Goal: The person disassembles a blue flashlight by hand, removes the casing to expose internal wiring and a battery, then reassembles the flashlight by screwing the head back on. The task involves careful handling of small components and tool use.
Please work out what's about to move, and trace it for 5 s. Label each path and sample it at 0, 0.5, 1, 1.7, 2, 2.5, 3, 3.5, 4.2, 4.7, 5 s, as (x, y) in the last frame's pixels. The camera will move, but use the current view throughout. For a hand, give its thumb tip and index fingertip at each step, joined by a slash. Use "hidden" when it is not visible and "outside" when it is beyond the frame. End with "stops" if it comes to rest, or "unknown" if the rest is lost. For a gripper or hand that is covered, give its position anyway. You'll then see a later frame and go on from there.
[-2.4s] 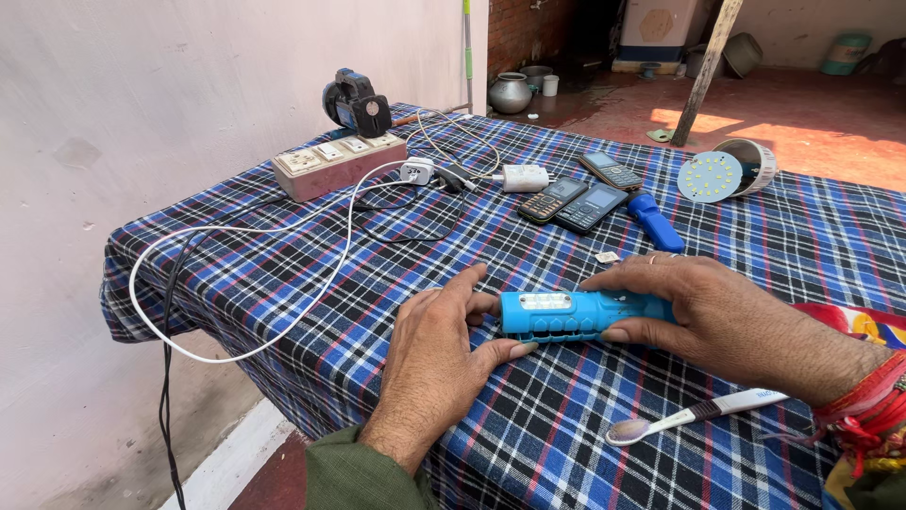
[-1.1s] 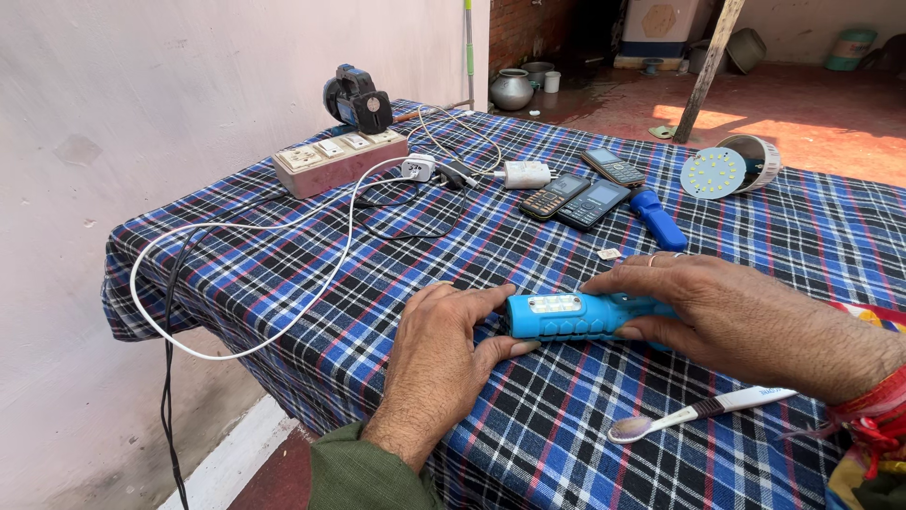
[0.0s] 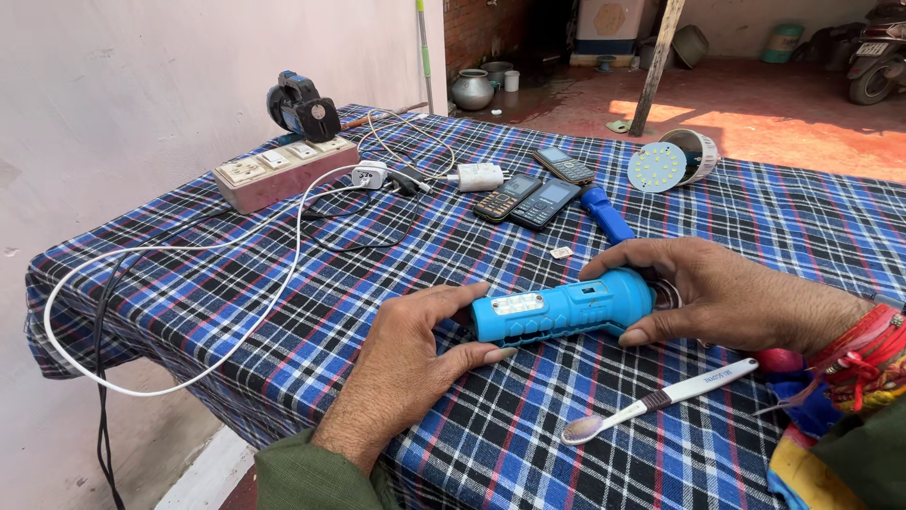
left hand: (504, 361)/(491, 291) (499, 359)/(484, 284) (494, 346)/(489, 276) (488, 341)/(477, 274) (488, 337)/(479, 277) (487, 341)/(476, 277) (491, 348)/(480, 275) (494, 345)/(495, 286) (501, 353)/(496, 292) (517, 374)/(491, 279) (524, 357)/(497, 268)
right hand: (619, 346)/(582, 278) (621, 365)/(587, 284) (609, 362)/(567, 282) (618, 332)/(586, 277) (616, 336)/(577, 277) (609, 335)/(587, 278) (604, 348)/(579, 281) (609, 338)/(577, 279) (560, 342)/(539, 272) (560, 340)/(539, 295) (577, 331)/(553, 294)

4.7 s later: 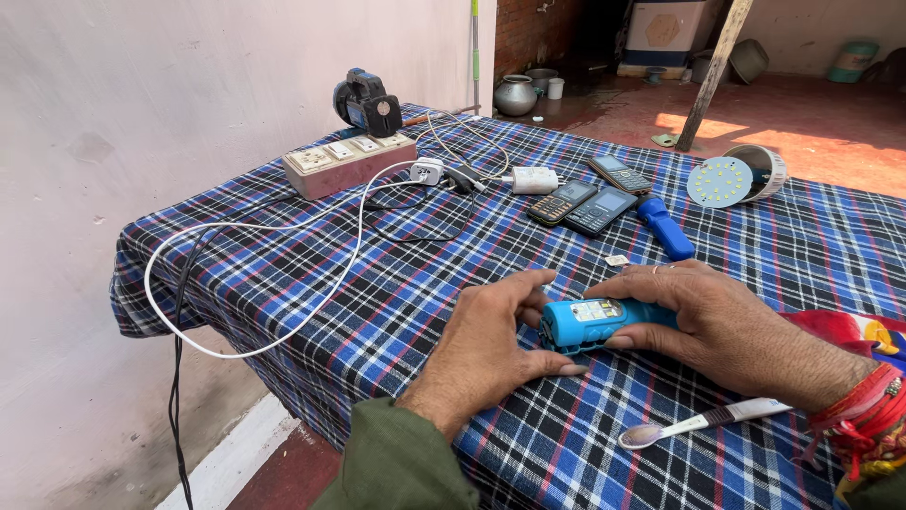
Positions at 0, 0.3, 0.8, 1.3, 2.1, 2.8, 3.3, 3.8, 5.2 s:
blue plastic flashlight: (612, 320) (623, 313) (630, 311) (644, 296) (638, 292) (633, 292) (630, 293) (643, 277) (637, 288)
left hand: (575, 376)/(552, 280) (584, 359)/(560, 270) (594, 351)/(561, 285) (582, 303)/(573, 299) (573, 282)/(565, 293) (562, 282)/(555, 291) (556, 280)/(553, 295) (554, 282)/(552, 300) (604, 328)/(575, 278)
right hand: (618, 347)/(597, 300) (635, 339)/(611, 301) (638, 337)/(618, 294) (643, 327)/(630, 279) (638, 321)/(620, 273) (638, 323)/(618, 269) (638, 324)/(618, 269) (656, 294)/(627, 233) (642, 313)/(613, 268)

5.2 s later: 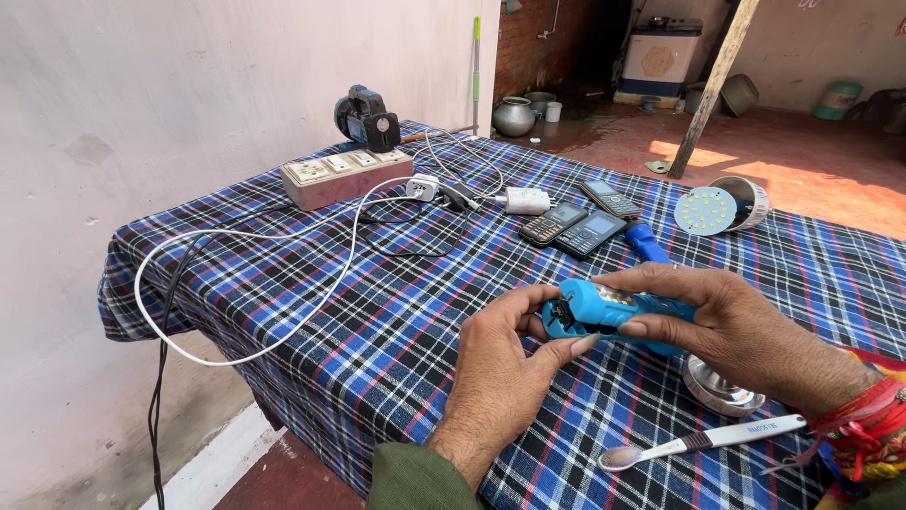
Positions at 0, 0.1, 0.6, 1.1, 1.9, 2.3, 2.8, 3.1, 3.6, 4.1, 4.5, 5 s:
blue plastic flashlight: (620, 312) (619, 313) (617, 314) (619, 320) (604, 319) (599, 321) (606, 325) (604, 328) (610, 331) (609, 325) (605, 326) (601, 319)
left hand: (588, 350)/(561, 299) (589, 350)/(559, 302) (598, 352)/(570, 305) (594, 360)/(569, 314) (551, 343)/(531, 308) (543, 342)/(527, 298) (553, 366)/(541, 304) (552, 367)/(541, 302) (558, 375)/(546, 304) (551, 340)/(537, 304) (561, 380)/(536, 307) (545, 372)/(529, 283)
right hand: (625, 336)/(598, 291) (625, 337)/(601, 293) (624, 342)/(603, 299) (622, 350)/(607, 306) (644, 357)/(617, 283) (650, 358)/(621, 280) (656, 357)/(636, 288) (649, 365)/(634, 288) (657, 365)/(635, 292) (653, 355)/(631, 289) (653, 350)/(637, 287) (654, 340)/(639, 279)

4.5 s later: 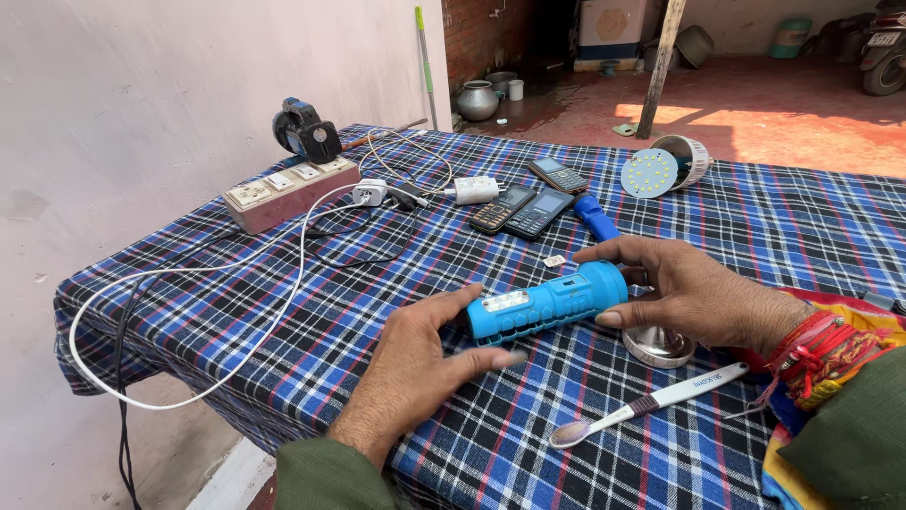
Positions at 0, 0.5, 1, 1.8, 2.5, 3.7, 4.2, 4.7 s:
blue plastic flashlight: (549, 303) (542, 298) (545, 289) (547, 310) (540, 317) (527, 306) stops
left hand: (508, 364)/(481, 295) (492, 358)/(470, 273) (490, 352)/(449, 257) (494, 354)/(478, 282) (508, 362)/(501, 305) (494, 335)/(478, 291) (496, 336)/(481, 288) (488, 342)/(462, 281)
right hand: (596, 320)/(579, 260) (593, 310)/(579, 252) (597, 296)/(581, 239) (595, 338)/(573, 268) (588, 354)/(574, 281) (583, 342)/(560, 268) (575, 346)/(557, 270) (575, 341)/(552, 265)

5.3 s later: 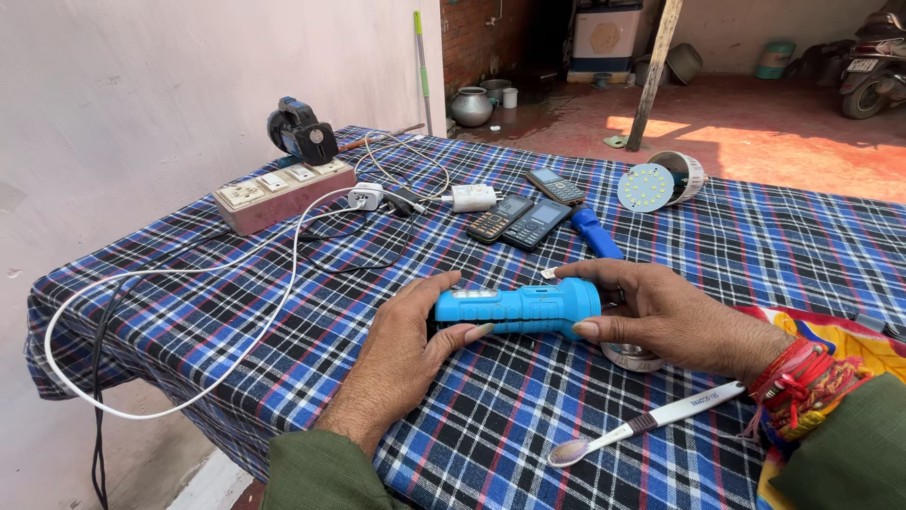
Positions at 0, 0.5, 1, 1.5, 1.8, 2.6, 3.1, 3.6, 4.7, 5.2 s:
blue plastic flashlight: (520, 307) (517, 308) (515, 311) (515, 312) (515, 314) (516, 311) (519, 300) (519, 298) (524, 299) (538, 309)
left hand: (480, 332)/(461, 279) (477, 329)/(455, 277) (482, 325)/(456, 283) (478, 328)/(453, 271) (479, 327)/(449, 273) (484, 344)/(467, 286) (490, 340)/(452, 277) (493, 340)/(472, 301) (494, 345)/(473, 291) (541, 352)/(509, 314)
right hand: (574, 329)/(554, 277) (575, 336)/(553, 271) (577, 312)/(556, 273) (582, 318)/(565, 282) (571, 342)/(543, 289) (543, 345)/(541, 283) (547, 331)/(532, 266) (540, 331)/(533, 271) (540, 333)/(535, 270) (545, 336)/(555, 263)

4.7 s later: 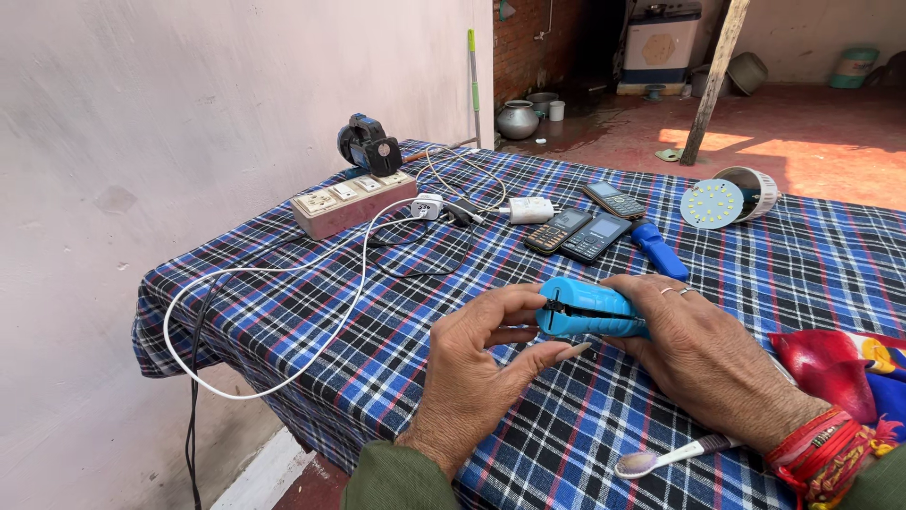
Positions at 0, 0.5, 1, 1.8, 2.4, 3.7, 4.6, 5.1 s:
blue plastic flashlight: (597, 309) (612, 319) (625, 336) (621, 343) (622, 350) (637, 333) (635, 357) (608, 338)
left hand: (570, 352)/(549, 298) (622, 361)/(590, 322) (641, 379)/(619, 365) (662, 399)/(626, 377) (662, 403)/(625, 330) (693, 379)/(656, 274) (710, 373)/(683, 357) (672, 334)/(643, 322)
right hand: (610, 344)/(606, 281) (614, 347)/(626, 275) (598, 365)/(609, 279) (609, 360)/(612, 287) (604, 362)/(611, 293) (608, 345)/(622, 288) (620, 367)/(626, 342) (604, 356)/(605, 282)

